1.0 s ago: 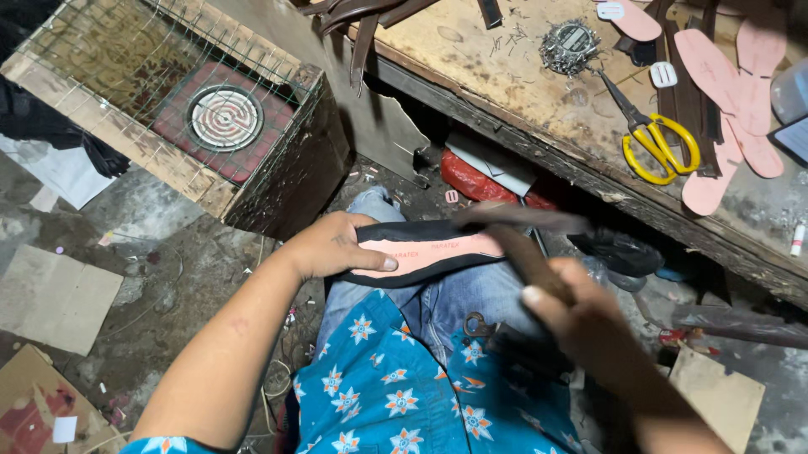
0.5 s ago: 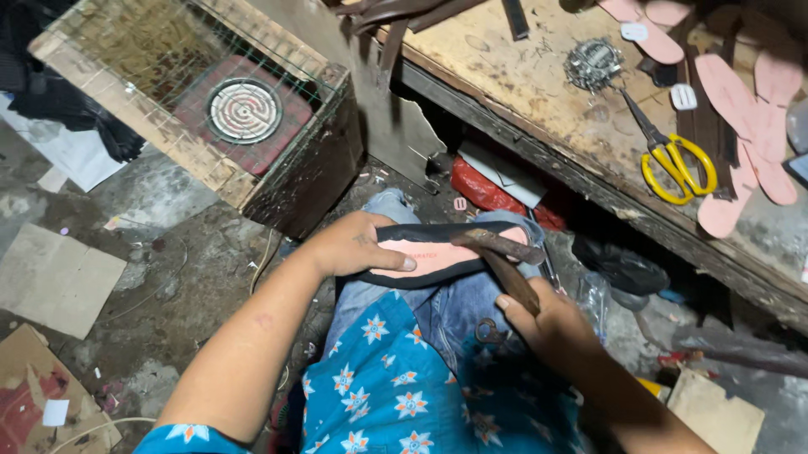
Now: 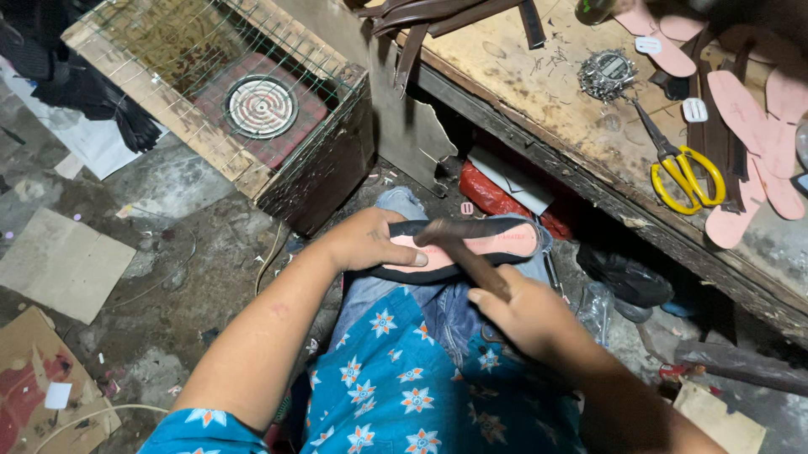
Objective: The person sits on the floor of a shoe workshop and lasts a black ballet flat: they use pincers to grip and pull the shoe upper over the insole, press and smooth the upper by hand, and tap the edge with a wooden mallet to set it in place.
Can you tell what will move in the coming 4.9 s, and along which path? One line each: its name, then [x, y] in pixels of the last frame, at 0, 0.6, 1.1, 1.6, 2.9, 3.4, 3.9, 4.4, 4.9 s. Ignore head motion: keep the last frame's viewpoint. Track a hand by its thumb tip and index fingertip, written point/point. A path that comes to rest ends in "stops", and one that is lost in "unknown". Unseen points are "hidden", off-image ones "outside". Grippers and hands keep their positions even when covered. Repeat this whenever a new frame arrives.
black ballet flat on a last with pink insole: [454, 248] [451, 249] [440, 227] [443, 231] [464, 232] [459, 233] [461, 229] [414, 199] [490, 241]
wooden-handled hammer: [473, 262] [489, 271] [493, 229] [465, 234] [477, 276] [513, 261] [553, 234] [711, 172] [721, 190]
left hand: [427, 265]/[427, 249] [426, 270]/[422, 250] [413, 250]/[411, 205] [417, 250]/[417, 204] [412, 279]/[409, 231] [411, 278]/[412, 229] [415, 270]/[412, 224] [404, 240]/[410, 222] [446, 272]/[471, 256]
right hand: [480, 298]/[496, 293] [469, 300]/[485, 291] [492, 269]/[509, 223] [466, 272]/[474, 230] [488, 313]/[488, 275] [517, 300]/[526, 260] [556, 267]/[566, 225] [700, 204]/[724, 172] [532, 208]/[508, 198]

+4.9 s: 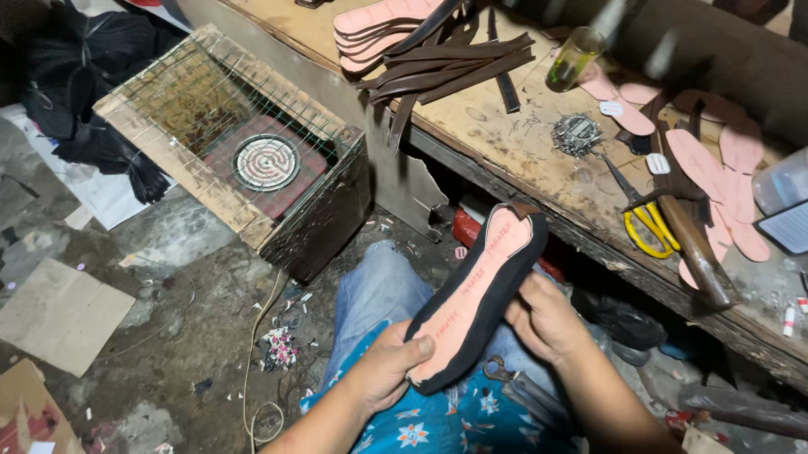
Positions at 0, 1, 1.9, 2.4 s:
black ballet flat on a last with pink insole: [475, 296] [384, 275] [378, 312] [362, 280]
metal lasting pincers: [528, 393] hidden hidden [542, 357]
left hand: [432, 329]/[458, 311] [336, 244]/[405, 244] [313, 222]/[379, 223] [303, 189]/[360, 201]
right hand: [514, 264]/[491, 253] [462, 358]/[451, 351] [482, 386]/[478, 344] [516, 380]/[528, 336]

